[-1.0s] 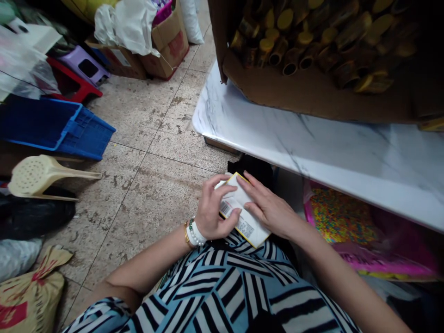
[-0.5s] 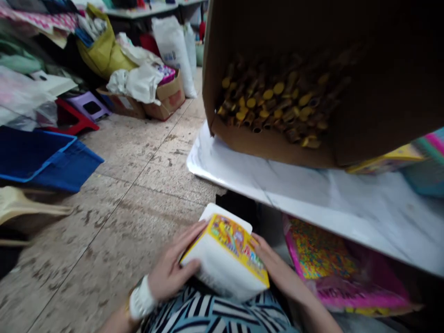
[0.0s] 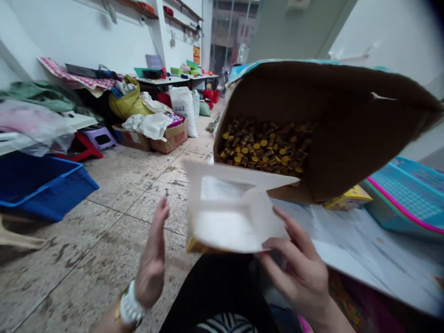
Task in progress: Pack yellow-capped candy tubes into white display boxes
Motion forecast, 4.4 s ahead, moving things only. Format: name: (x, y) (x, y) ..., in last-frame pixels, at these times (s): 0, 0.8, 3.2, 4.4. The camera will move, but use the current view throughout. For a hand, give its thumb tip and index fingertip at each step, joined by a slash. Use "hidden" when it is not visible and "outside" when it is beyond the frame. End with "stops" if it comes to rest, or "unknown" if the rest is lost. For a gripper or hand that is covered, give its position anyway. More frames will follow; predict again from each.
white and yellow display box: (232, 211) (221, 176) (208, 223) (237, 202)
yellow-capped candy tube: hidden hidden (264, 185) (249, 207)
left hand: (157, 254)/(169, 203) (217, 181)/(212, 139) (184, 214)/(195, 208) (216, 193)/(224, 186)
right hand: (261, 250)/(258, 250) (255, 200)/(257, 186) (265, 188)/(265, 182) unknown

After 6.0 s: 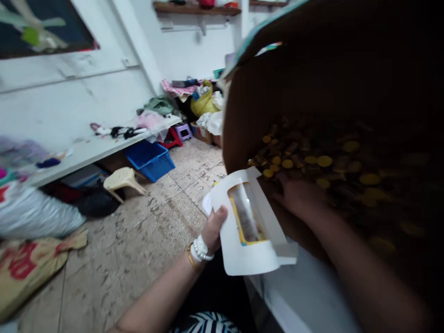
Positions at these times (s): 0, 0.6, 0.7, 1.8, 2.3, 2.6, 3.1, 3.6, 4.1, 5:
white and yellow display box: (248, 222) (240, 215) (242, 216) (257, 225) (251, 236) (223, 251) (224, 252) (218, 238) (213, 229) (215, 237)
yellow-capped candy tube: hidden hidden hidden hidden (268, 250) (237, 274) (235, 270) (231, 247) (231, 239) hidden
yellow-capped candy tube: hidden hidden hidden hidden (263, 231) (234, 252) (234, 250) (229, 230) (224, 224) hidden
yellow-capped candy tube: hidden hidden hidden hidden (257, 216) (231, 234) (231, 233) (224, 215) (218, 212) hidden
yellow-capped candy tube: hidden (290, 192) (285, 193) (263, 200) (253, 204) (229, 217) (229, 219) (220, 202) (213, 200) hidden
yellow-capped candy tube: hidden hidden hidden (296, 180) (253, 189) (226, 203) (227, 205) (217, 189) (208, 188) hidden
yellow-capped candy tube: hidden hidden hidden hidden hidden hidden hidden (244, 221) (222, 247) (226, 249)
left hand: (224, 204)/(235, 193) (215, 199)/(233, 189) unknown
right hand: (275, 189)/(280, 180) (284, 192)/(275, 180) (280, 192)/(274, 180) (291, 189)/(293, 184) (251, 196)/(256, 187) (281, 181)/(291, 190) (262, 194)/(253, 181) (240, 236)/(242, 218) (253, 194)/(254, 196) (224, 221)/(219, 212)

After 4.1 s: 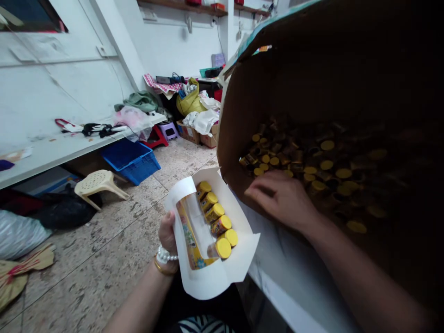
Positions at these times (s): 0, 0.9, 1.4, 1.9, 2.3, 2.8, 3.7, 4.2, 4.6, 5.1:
white and yellow display box: (210, 231) (214, 238) (216, 240) (219, 242) (222, 238) (225, 242) (233, 247) (217, 233) (205, 221) (213, 224)
yellow-capped candy tube: (230, 239) hidden hidden (236, 242) (240, 240) (243, 243) (252, 247) (233, 240) (232, 236) (230, 231)
yellow-capped candy tube: (221, 225) hidden hidden (230, 227) (234, 225) (237, 228) (233, 226) (231, 224) (229, 221) (227, 216)
yellow-capped candy tube: (214, 213) hidden hidden (224, 214) (227, 212) (231, 214) (229, 212) (228, 211) (217, 201) (223, 203)
yellow-capped candy tube: (209, 201) hidden hidden (219, 202) (221, 200) (225, 201) (225, 199) (225, 197) (213, 188) (219, 191)
yellow-capped candy tube: (203, 190) hidden hidden (214, 190) (216, 188) (219, 190) (220, 187) (221, 185) (209, 177) (216, 179)
yellow-capped candy tube: (221, 248) (225, 250) (227, 252) (229, 254) (232, 251) (236, 255) (245, 261) (222, 250) (221, 245) (221, 240)
yellow-capped candy tube: hidden (225, 215) (223, 227) (222, 238) (225, 236) (228, 238) (237, 243) (219, 232) (218, 228) (216, 224)
yellow-capped candy tube: hidden hidden hidden (215, 223) (218, 221) (222, 223) (229, 228) (215, 217) (206, 209) (211, 210)
yellow-capped candy tube: hidden hidden hidden hidden (261, 178) hidden hidden (214, 202) (203, 195) (209, 196)
yellow-capped candy tube: hidden hidden hidden hidden hidden hidden hidden (212, 188) (200, 181) (207, 183)
yellow-capped candy tube: hidden hidden hidden hidden hidden hidden hidden hidden (212, 233) (210, 247)
right hand: (248, 192)/(248, 194) (223, 221)/(218, 212) (278, 177)/(280, 176) (233, 201)/(236, 193) (255, 178)/(257, 175) (252, 177)/(251, 174) (230, 198)/(236, 209) (280, 171)/(279, 164) (215, 242)/(210, 236) (263, 182)/(264, 174)

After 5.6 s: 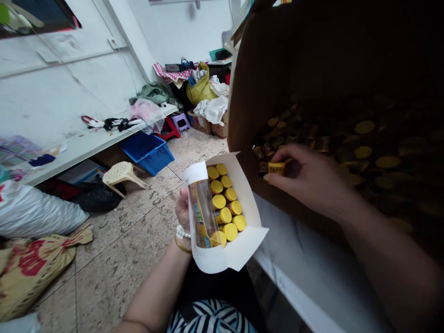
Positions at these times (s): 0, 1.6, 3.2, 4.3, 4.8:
white and yellow display box: (220, 213) hidden (239, 221) hidden (251, 241)
yellow-capped candy tube: (239, 223) hidden (256, 244) hidden (272, 265)
yellow-capped candy tube: (235, 208) hidden (254, 225) hidden (271, 243)
yellow-capped candy tube: (230, 194) hidden (252, 209) hidden hidden
yellow-capped candy tube: (230, 231) hidden (243, 248) hidden (256, 267)
yellow-capped candy tube: (225, 216) hidden (242, 228) hidden (255, 242)
yellow-capped candy tube: (219, 201) hidden (240, 210) hidden hidden
yellow-capped candy tube: (216, 187) hidden (239, 195) hidden hidden
yellow-capped candy tube: (219, 239) hidden (229, 250) hidden (241, 267)
yellow-capped candy tube: (277, 167) hidden (227, 228) hidden (239, 241)
yellow-capped candy tube: hidden hidden (227, 208) hidden (239, 220)
yellow-capped candy tube: hidden hidden hidden (272, 152) (248, 165)
right hand: (270, 177)/(272, 169) (242, 192)/(241, 180) (242, 184)/(247, 172) (279, 155)/(281, 148) (240, 191)/(234, 192)

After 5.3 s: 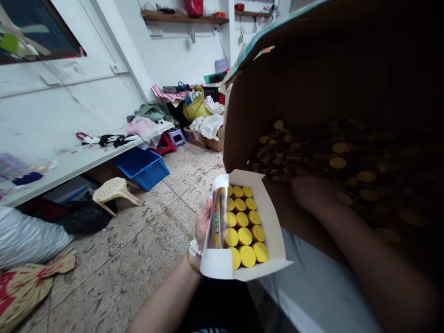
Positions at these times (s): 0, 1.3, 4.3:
yellow-capped candy tube: (260, 252) hidden (288, 251)
yellow-capped candy tube: (257, 233) hidden (282, 233)
yellow-capped candy tube: (254, 217) hidden (276, 218)
yellow-capped candy tube: (250, 203) hidden (271, 204)
yellow-capped candy tube: (247, 191) hidden (265, 193)
yellow-capped candy tube: (247, 256) (246, 253) (274, 257)
yellow-capped candy tube: (244, 236) (241, 233) (268, 239)
yellow-capped candy tube: (241, 219) (237, 218) (263, 222)
yellow-capped candy tube: (239, 204) hidden (259, 208)
yellow-capped candy tube: (237, 191) hidden (253, 195)
yellow-capped candy tube: (234, 259) hidden (258, 261)
yellow-capped candy tube: (231, 238) (230, 237) (254, 242)
yellow-capped candy tube: (230, 219) (228, 219) (249, 225)
yellow-capped candy tube: (230, 204) hidden (246, 211)
yellow-capped candy tube: (228, 191) hidden (242, 197)
left hand: (216, 199)/(239, 193) (206, 198)/(231, 194) (189, 203)/(222, 202)
right hand: (295, 185)/(285, 177) (287, 209)/(285, 205) (278, 201)/(270, 195)

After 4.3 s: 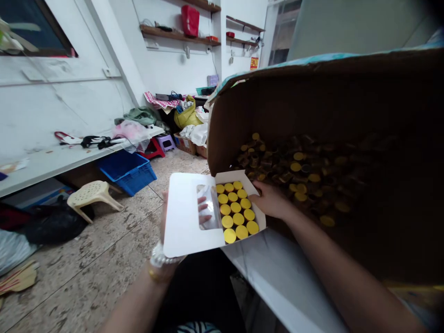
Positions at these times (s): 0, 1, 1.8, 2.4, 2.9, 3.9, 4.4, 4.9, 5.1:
white and yellow display box: (219, 213) (217, 200) (228, 201) (230, 204) (228, 206) (229, 205) stops
yellow-capped candy tube: (252, 227) (232, 217) hidden hidden hidden hidden hidden hidden hidden
yellow-capped candy tube: (248, 215) (228, 205) hidden hidden hidden hidden hidden hidden hidden
yellow-capped candy tube: (245, 203) (224, 195) hidden hidden hidden hidden hidden hidden hidden
yellow-capped candy tube: (241, 193) (220, 186) hidden hidden hidden hidden hidden hidden hidden
yellow-capped candy tube: (237, 185) (216, 177) hidden hidden hidden hidden hidden hidden hidden
yellow-capped candy tube: (241, 232) (224, 222) hidden hidden hidden hidden hidden hidden hidden
yellow-capped candy tube: (238, 219) (220, 209) hidden hidden hidden hidden hidden hidden hidden
yellow-capped candy tube: (235, 207) (216, 198) hidden hidden hidden hidden hidden hidden hidden
yellow-capped candy tube: (232, 197) (213, 188) hidden hidden hidden hidden hidden hidden hidden
yellow-capped candy tube: (229, 187) (210, 178) hidden hidden hidden hidden hidden hidden hidden
yellow-capped candy tube: (228, 222) (210, 212) hidden hidden hidden hidden hidden hidden hidden
yellow-capped candy tube: (225, 210) (207, 199) hidden hidden hidden hidden hidden hidden hidden
yellow-capped candy tube: hidden (251, 191) (248, 213) (250, 214) (249, 219) stops
yellow-capped candy tube: hidden hidden hidden hidden hidden hidden (275, 171) (246, 186) (245, 185)
left hand: (177, 191)/(204, 193) (196, 195)/(215, 189) (209, 192)/(221, 183) (210, 195)/(221, 188) (209, 195)/(220, 185) (210, 194)/(220, 188) (211, 194)/(223, 186) stops
right hand: (252, 196)/(246, 192) (250, 183)/(244, 185) (297, 187)/(302, 186) (263, 191)/(261, 190) (245, 201)/(241, 194) (249, 185)/(249, 178) (264, 174)/(269, 165) (291, 190)/(297, 192) (277, 184)/(282, 184)

